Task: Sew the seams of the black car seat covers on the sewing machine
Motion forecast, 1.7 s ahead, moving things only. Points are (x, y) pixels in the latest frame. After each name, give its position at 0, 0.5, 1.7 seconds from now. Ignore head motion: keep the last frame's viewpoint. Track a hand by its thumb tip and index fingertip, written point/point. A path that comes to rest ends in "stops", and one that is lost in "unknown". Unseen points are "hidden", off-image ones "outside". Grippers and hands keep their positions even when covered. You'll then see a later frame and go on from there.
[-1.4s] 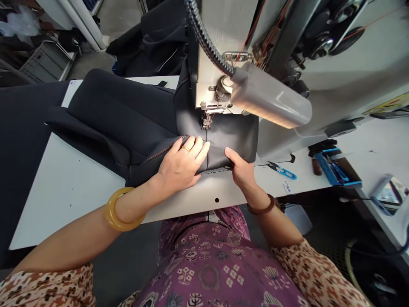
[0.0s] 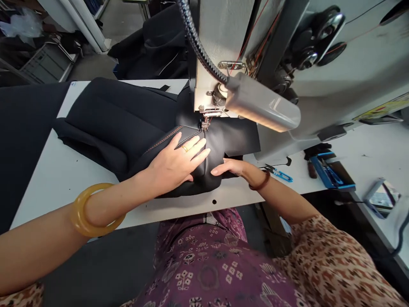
left hand: (191, 170)/(208, 151) (188, 154)/(205, 147) (140, 171)/(137, 160)
right hand: (208, 174)/(203, 172) (224, 136)/(226, 146) (237, 161)/(237, 159)

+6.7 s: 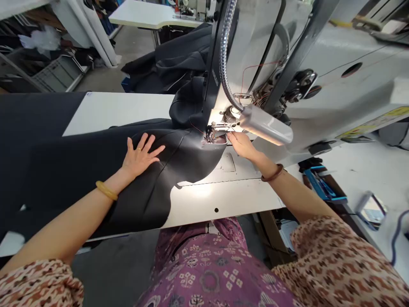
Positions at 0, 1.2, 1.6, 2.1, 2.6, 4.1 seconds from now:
black car seat cover: (121, 171) (121, 150) (128, 151) (199, 153) (179, 157) (263, 154)
brown-handled screwdriver: hidden (307, 179) (307, 179) (314, 184) (322, 190) (239, 139)
metal bobbin cover plate: hidden (219, 143) (226, 141) (235, 136) stops
left hand: (158, 158)/(163, 147) (177, 160)/(173, 166) (175, 157)/(170, 163) (179, 165)/(188, 145) (189, 173)/(194, 171) (220, 140)/(217, 138)
right hand: (229, 133)/(226, 139) (221, 145)/(219, 149) (220, 150)/(218, 133) (294, 177)/(293, 177) (309, 186)/(303, 186) (242, 145)/(236, 148)

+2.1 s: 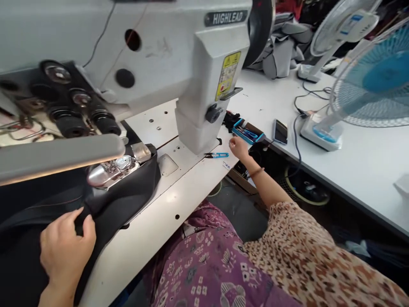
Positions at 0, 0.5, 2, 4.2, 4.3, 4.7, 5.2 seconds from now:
black car seat cover: (45, 230) outside (77, 202) stops
brown-handled screwdriver: (231, 149) (237, 149) (127, 159) (226, 141) stops
left hand: (91, 224)/(83, 196) (108, 225)/(113, 217) (121, 167)/(121, 164) (202, 165)/(201, 173) unknown
right hand: (226, 145)/(226, 145) (232, 150)/(231, 150) (137, 162)/(142, 164) (213, 147)/(208, 151) (204, 155)/(202, 156) (201, 152)/(201, 155) (207, 148)/(206, 155)

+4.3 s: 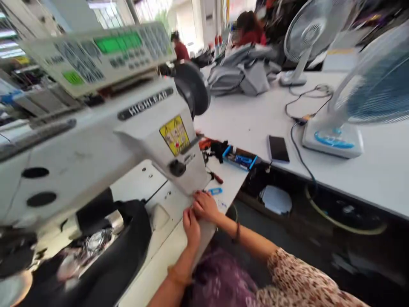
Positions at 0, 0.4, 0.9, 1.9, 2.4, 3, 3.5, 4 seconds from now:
right hand: (194, 202)/(193, 203) (192, 198)/(195, 200) (197, 192)/(198, 199) (199, 201)/(200, 210) (211, 214)/(208, 214) (209, 147)/(209, 147) (201, 153)/(203, 151) (201, 151)/(197, 150)

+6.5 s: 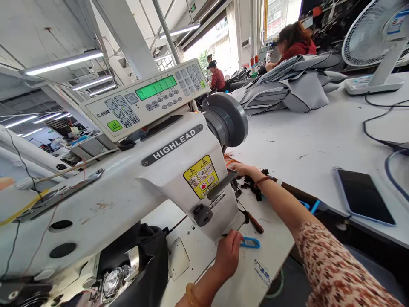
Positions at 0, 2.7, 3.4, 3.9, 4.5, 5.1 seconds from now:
blue thread snips: (247, 242) (247, 242) (239, 241) (239, 191) (248, 194) (270, 216)
left hand: (236, 235)/(241, 245) (250, 289)/(252, 282) (260, 274)/(263, 284) (237, 200)/(242, 216) (211, 266)/(217, 279) outside

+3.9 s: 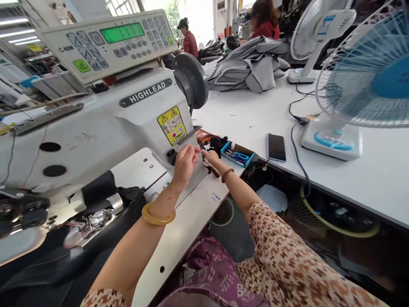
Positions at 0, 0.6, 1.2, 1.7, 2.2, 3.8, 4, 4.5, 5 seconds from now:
blue thread snips: (203, 153) (210, 155) (223, 170) stops
bobbin of orange thread: hidden hidden outside outside outside (116, 280) (110, 282) (102, 246) (105, 215)
left hand: (195, 143)/(199, 154) (178, 180)/(182, 192) (106, 288)/(101, 300) outside outside (111, 289)/(115, 273) (104, 281)/(114, 267) (119, 258)/(121, 254) (106, 251)/(113, 244)
right hand: (202, 150)/(205, 157) (207, 158)/(210, 161) outside outside outside (126, 272)/(129, 273) (118, 281)/(112, 280) (99, 253)/(100, 257) (107, 217)/(107, 211)

